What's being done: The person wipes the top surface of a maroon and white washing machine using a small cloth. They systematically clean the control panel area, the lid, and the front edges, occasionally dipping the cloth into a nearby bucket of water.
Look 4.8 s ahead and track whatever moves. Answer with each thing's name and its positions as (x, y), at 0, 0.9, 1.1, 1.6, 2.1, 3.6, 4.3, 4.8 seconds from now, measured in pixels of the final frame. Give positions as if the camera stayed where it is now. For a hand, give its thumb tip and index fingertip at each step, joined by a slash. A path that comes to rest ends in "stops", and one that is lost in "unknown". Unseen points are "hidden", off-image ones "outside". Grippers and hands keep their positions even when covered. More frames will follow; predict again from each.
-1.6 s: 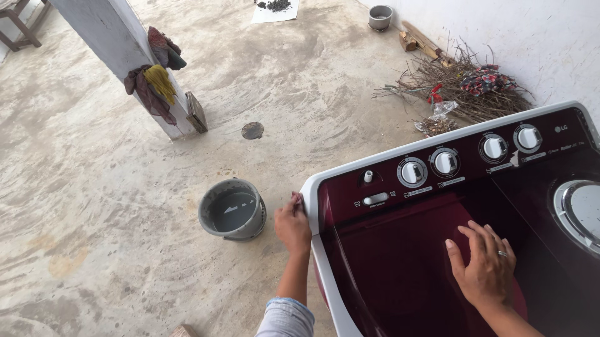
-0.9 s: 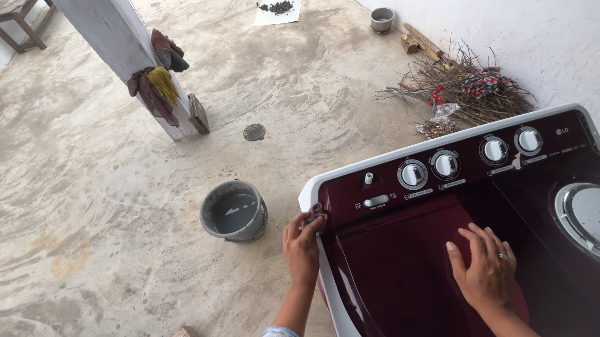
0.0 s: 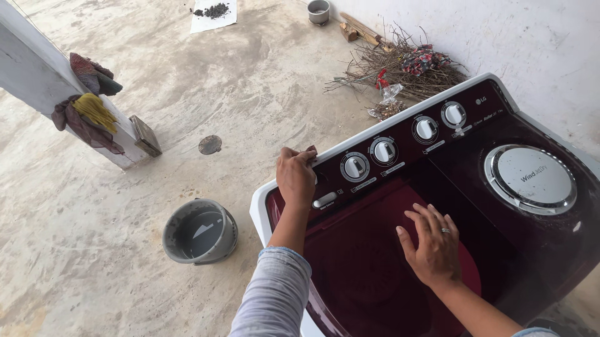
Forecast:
small mauve cloth: (308, 154) (305, 184) (316, 194) (325, 290) outside (504, 273) (434, 244) (430, 218)
left hand: (308, 160)/(312, 150) (313, 197)/(311, 183) (319, 195)/(315, 186) (291, 266)/(277, 251) outside (418, 198)/(418, 185) (409, 197)/(388, 189) (397, 210)/(383, 204)
right hand: (400, 229)/(410, 211) (399, 232)/(410, 213) (396, 231)/(408, 211) (387, 248)/(384, 225) outside (511, 213)/(494, 204) (442, 247)/(431, 212) (443, 231)/(430, 195)

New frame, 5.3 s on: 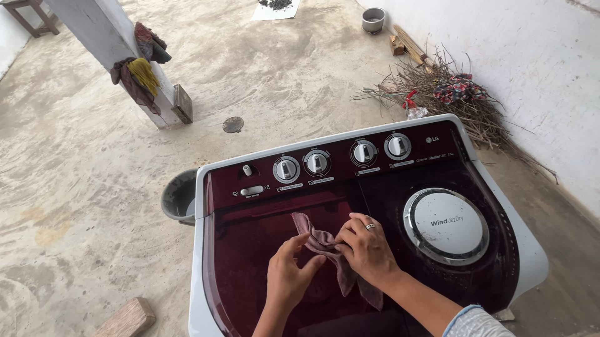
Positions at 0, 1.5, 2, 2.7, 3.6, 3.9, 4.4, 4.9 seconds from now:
small mauve cloth: (330, 249) (424, 168) (390, 166) (329, 149) (340, 171) (344, 180) (333, 213) (291, 174)
left hand: (323, 257)/(308, 232) (338, 238)/(331, 212) (343, 237)/(328, 208) (338, 233)/(337, 198) (343, 238)/(327, 199) (338, 232)/(323, 191) (322, 202)/(327, 182) (323, 196)/(302, 167)
right hand: (334, 249)/(338, 236) (425, 169)/(427, 159) (399, 175)/(394, 168) (322, 170)/(316, 153) (337, 202)/(333, 178) (334, 205)/(332, 186) (364, 187)/(357, 182) (348, 191)/(345, 180)

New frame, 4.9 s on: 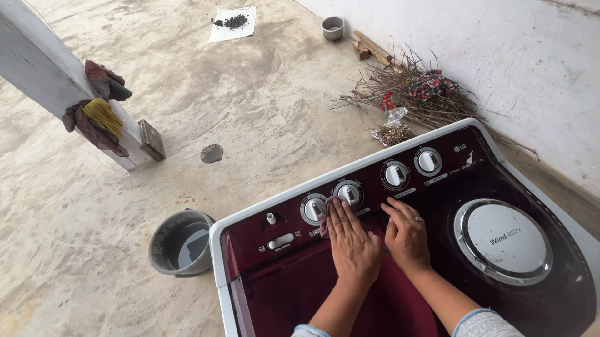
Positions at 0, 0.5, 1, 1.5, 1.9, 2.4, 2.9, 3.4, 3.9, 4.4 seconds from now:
small mauve cloth: (329, 212) (371, 164) (332, 178) (293, 199) (310, 179) (287, 237) (265, 235) (287, 196) (267, 208) (226, 267)
left hand: (371, 230)/(341, 202) (420, 167)/(403, 145) (356, 169)/(340, 163) (297, 197)/(293, 183) (303, 209)/(311, 183) (295, 302)/(299, 271) (247, 206)/(233, 209) (324, 188)/(335, 182) (257, 213)/(272, 208) (221, 255)/(226, 251)

